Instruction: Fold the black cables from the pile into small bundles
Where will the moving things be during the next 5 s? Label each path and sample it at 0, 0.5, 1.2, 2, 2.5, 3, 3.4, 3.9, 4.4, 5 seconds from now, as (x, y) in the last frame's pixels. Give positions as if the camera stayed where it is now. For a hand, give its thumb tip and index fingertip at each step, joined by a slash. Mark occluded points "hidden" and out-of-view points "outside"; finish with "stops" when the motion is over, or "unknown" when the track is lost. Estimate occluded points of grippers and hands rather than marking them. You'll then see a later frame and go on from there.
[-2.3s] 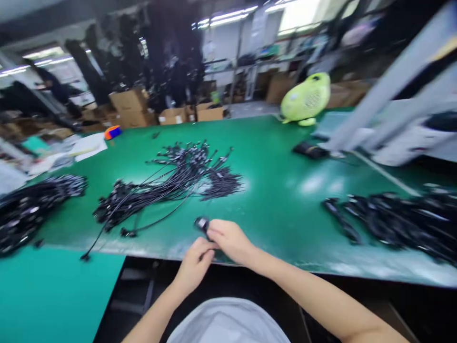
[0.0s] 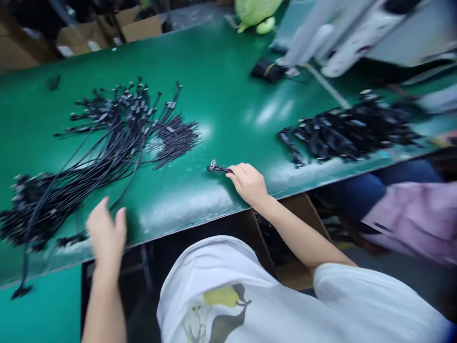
black cable: (223, 170) (301, 134) hidden hidden hidden hidden hidden hidden hidden hidden
black cable: (133, 177) (114, 175) (78, 171) (116, 207) (107, 221) (128, 224) (142, 219) (158, 228) (161, 211) (146, 219)
right hand: (228, 173)/(228, 169) (289, 141)/(293, 134) (107, 70)/(117, 71) (156, 182)/(159, 175) (169, 217)/(164, 225) (122, 213)/(138, 219) (109, 230)/(122, 222) (116, 213)/(133, 209) (143, 201)/(149, 201) (188, 145)/(189, 144)

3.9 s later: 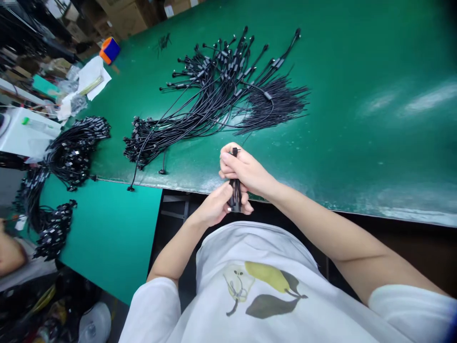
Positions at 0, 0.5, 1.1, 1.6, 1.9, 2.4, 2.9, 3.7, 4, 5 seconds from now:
black cable: (236, 186) (240, 173) (221, 174) (225, 169) (229, 171) (227, 169) (234, 186) (219, 177) (228, 173) (236, 163)
left hand: (235, 185)/(244, 192) (242, 175)/(240, 186) (224, 171)/(226, 185) (222, 175)/(226, 181) (230, 181)/(230, 179) (219, 178)/(227, 181) (234, 190)/(231, 194) (212, 169)/(220, 174) (227, 188)/(238, 193) (251, 183)/(247, 164)
right hand: (220, 153)/(226, 159) (234, 155)/(235, 159) (289, 112)/(288, 113) unknown

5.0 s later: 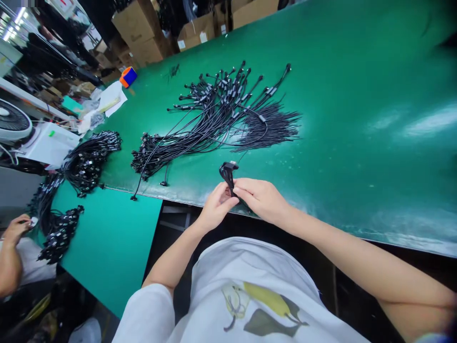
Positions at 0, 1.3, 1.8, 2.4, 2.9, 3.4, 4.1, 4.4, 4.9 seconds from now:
black cable: (229, 179) outside hidden hidden hidden hidden hidden hidden hidden
black cable: (170, 131) hidden (200, 163) (189, 138) (247, 164) (203, 169) (195, 171) (216, 192) (219, 193)
right hand: (235, 188)/(237, 197) outside (239, 162)/(232, 139) (229, 139)/(229, 141) (227, 173)/(235, 162) (246, 181)/(245, 174) unknown

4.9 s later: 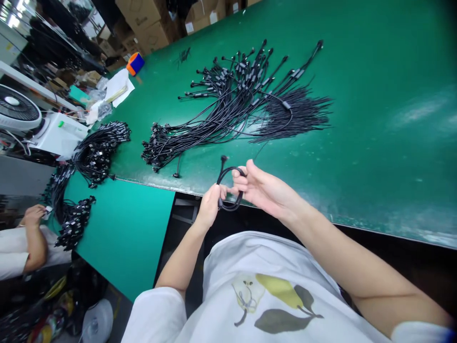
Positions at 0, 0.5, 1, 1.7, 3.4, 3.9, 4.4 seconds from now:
black cable: (230, 186) (240, 189) (244, 204) (255, 197) (231, 172) hidden hidden
left hand: (223, 187)/(226, 202) (230, 192)/(234, 206) (240, 204)/(240, 215) (252, 190)/(259, 211) (235, 185)/(243, 180) unknown
right hand: (240, 165)/(240, 178) (251, 164)/(254, 176) (244, 156)/(242, 169) (258, 141)/(247, 168) unknown

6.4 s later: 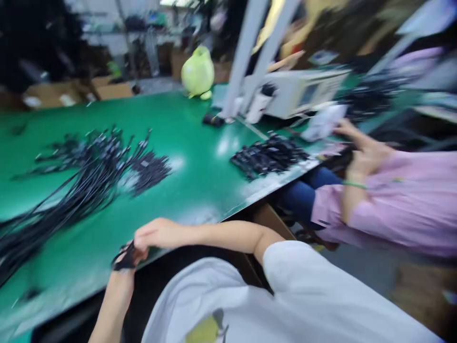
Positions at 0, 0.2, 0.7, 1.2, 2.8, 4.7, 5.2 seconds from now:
black cable: (126, 255) (139, 247) (141, 235) (156, 232) (149, 233) (232, 163) hidden
right hand: (137, 245)/(142, 251) (140, 248)/(146, 255) (140, 240)/(138, 228) (163, 232)/(165, 228) (160, 237)/(153, 227) (225, 168)/(228, 159) (148, 203)/(147, 200)

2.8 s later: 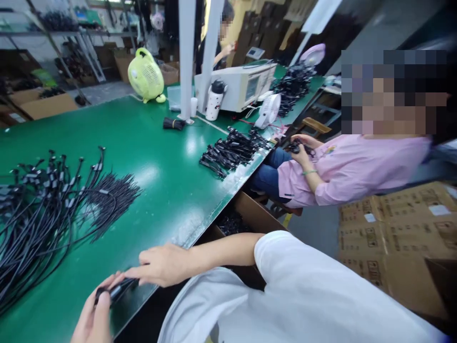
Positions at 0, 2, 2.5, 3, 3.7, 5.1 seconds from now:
black cable: (120, 289) (198, 171) hidden hidden hidden hidden
black cable: hidden hidden outside outside outside (15, 342)
left hand: (109, 289)/(113, 277) outside outside outside unknown
right hand: (136, 289)/(125, 277) (193, 178)/(194, 168) (112, 250)/(112, 243) (39, 291)/(9, 287) (64, 222)/(79, 206) (132, 247)/(122, 248)

